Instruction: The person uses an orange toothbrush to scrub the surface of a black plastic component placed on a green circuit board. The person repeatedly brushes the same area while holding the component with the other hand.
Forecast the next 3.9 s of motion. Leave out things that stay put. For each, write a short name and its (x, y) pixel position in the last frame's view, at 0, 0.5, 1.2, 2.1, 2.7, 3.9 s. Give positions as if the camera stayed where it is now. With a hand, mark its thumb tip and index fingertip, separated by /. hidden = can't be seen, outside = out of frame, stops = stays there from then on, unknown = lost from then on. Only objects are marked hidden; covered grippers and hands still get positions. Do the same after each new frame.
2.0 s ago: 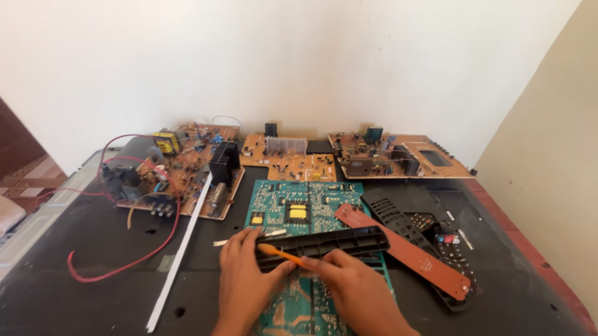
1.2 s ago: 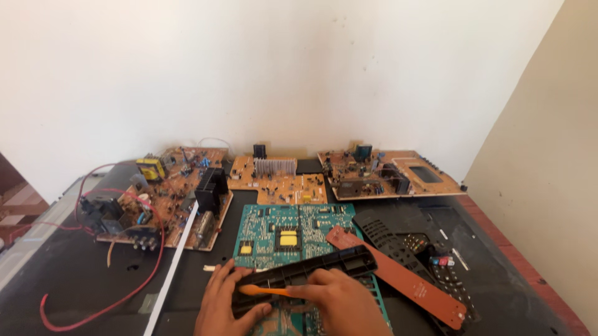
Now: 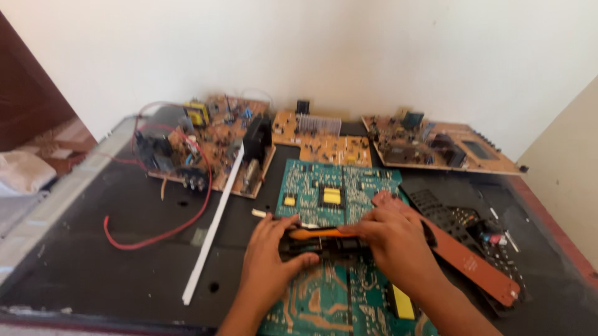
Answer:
orange toothbrush: (327, 233) (354, 233) (344, 238) (355, 257) (350, 269) (371, 269)
long black plastic casing: (348, 243) (349, 241) (346, 247) (331, 262) (357, 279) (353, 284)
left hand: (317, 259)/(296, 216) (316, 261)/(300, 227) (313, 260)/(298, 227) (302, 280)/(290, 236) (325, 290)/(302, 260) (326, 305)/(305, 264)
right hand: (362, 238)/(342, 229) (393, 240)/(373, 227) (389, 252)/(363, 238) (401, 267)/(375, 251) (392, 278)/(368, 262) (420, 277)/(401, 265)

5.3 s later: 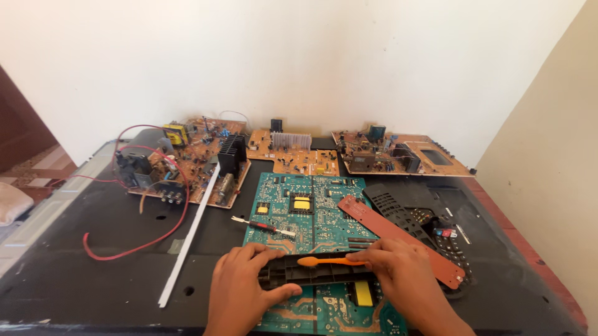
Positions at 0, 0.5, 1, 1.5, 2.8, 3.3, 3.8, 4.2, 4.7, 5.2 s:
orange toothbrush: (336, 261) (345, 257) (354, 267) (357, 271) (374, 274) (399, 275) (400, 277) (401, 277) (388, 280) (388, 275)
right hand: (370, 263)/(352, 253) (383, 261)/(368, 250) (392, 270)/(373, 256) (387, 275)/(370, 260) (412, 277)/(392, 260) (432, 280)/(416, 264) (433, 280)/(419, 265) (438, 285)/(418, 271) (413, 281)/(396, 267) (424, 282)/(405, 269)

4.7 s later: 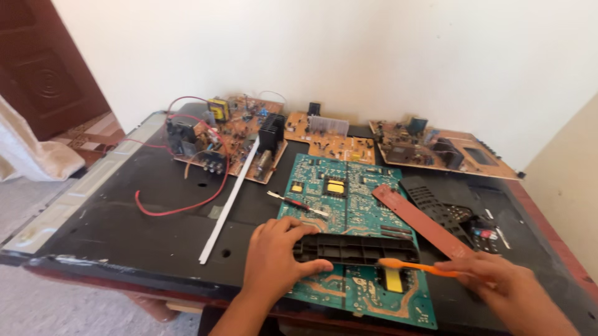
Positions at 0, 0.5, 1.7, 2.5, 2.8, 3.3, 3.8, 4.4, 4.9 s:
orange toothbrush: (420, 267) (418, 265) (389, 257) (406, 258) (369, 246) (348, 244) (330, 247) (323, 244) (316, 245)
long black plastic casing: (353, 250) (356, 248) (352, 250) (351, 250) (356, 253) (354, 254) (350, 251) (350, 247) (326, 246)
left hand: (332, 269)/(314, 230) (336, 268)/(316, 231) (332, 272)/(316, 230) (334, 269)/(317, 229) (333, 271)/(319, 229) (333, 272)/(318, 229) (332, 272)/(317, 229) (330, 271)/(316, 228) (297, 269)/(284, 222)
right hand: (447, 271)/(430, 256) (457, 276)/(437, 261) (428, 262)/(405, 248) (445, 263)/(424, 249) (411, 256)/(388, 242) (388, 257)/(369, 243) (356, 255)/(336, 245) (344, 253)/(325, 243) (354, 251)/(333, 238)

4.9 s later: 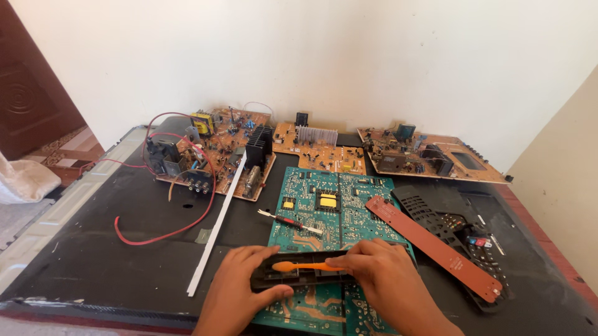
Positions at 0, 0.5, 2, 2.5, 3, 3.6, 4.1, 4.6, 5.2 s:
orange toothbrush: (312, 266) (305, 275) (310, 262) (307, 267) (320, 267) (309, 281) (324, 283) (310, 279) (335, 265)
long black plastic casing: (322, 267) (328, 266) (328, 269) (332, 270) (334, 271) (325, 272) (321, 271) (321, 270) (314, 271)
left hand: (294, 294)/(278, 243) (298, 294)/(282, 253) (296, 297)/(283, 252) (296, 300)/(283, 251) (298, 294)/(285, 250) (291, 295)/(278, 251) (287, 296)/(273, 255) (286, 295)/(272, 256) (281, 295)/(275, 257)
right hand: (351, 271)/(330, 258) (342, 274)/(321, 265) (348, 269)/(326, 255) (348, 273)/(326, 262) (356, 277)/(334, 262) (351, 286)/(330, 279) (366, 290)/(341, 282) (350, 288)/(329, 280) (382, 279)/(359, 266)

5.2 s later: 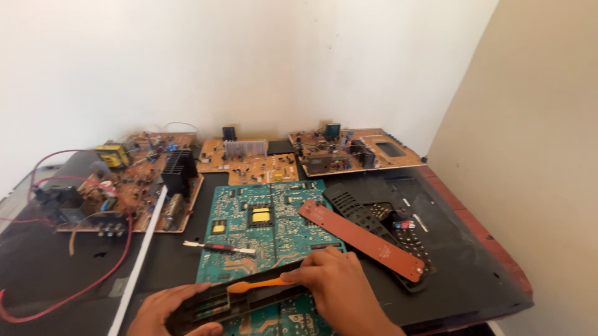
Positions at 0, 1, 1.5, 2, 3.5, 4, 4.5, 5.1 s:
orange toothbrush: (264, 283) (272, 280) (288, 270) (297, 267) (292, 271) (298, 269) (292, 274) (284, 287)
long black plastic casing: (254, 290) (266, 286) (259, 285) (260, 279) (257, 283) stops
left hand: (219, 326)/(211, 286) (267, 305)/(252, 268) (262, 309)/(251, 262) (262, 307)/(247, 258) stops
right hand: (313, 285)/(288, 278) (311, 278)/(289, 274) (326, 270)/(305, 262) (335, 270)/(315, 259) (329, 277)/(312, 264) (325, 274)/(313, 260) (327, 281)/(306, 265) (323, 286)/(300, 277)

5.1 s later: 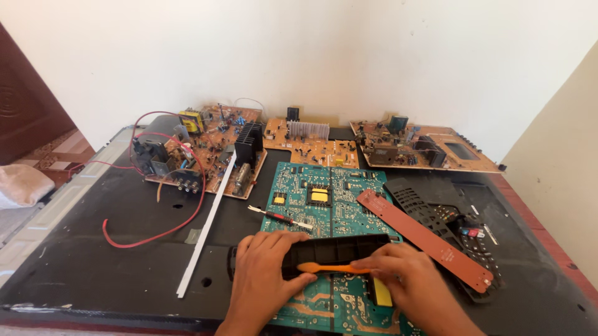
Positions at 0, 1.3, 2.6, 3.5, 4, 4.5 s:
orange toothbrush: (337, 268) (340, 267) (336, 250) (338, 246) (358, 245) (368, 245)
long black plastic casing: (312, 257) (304, 258) (298, 251) (302, 252) (299, 251) (295, 251)
right hand: (377, 276)/(354, 261) (380, 275)/(357, 261) (374, 262)/(357, 249) (379, 260)/(359, 246) (396, 257)/(381, 241) (402, 257)/(388, 242)

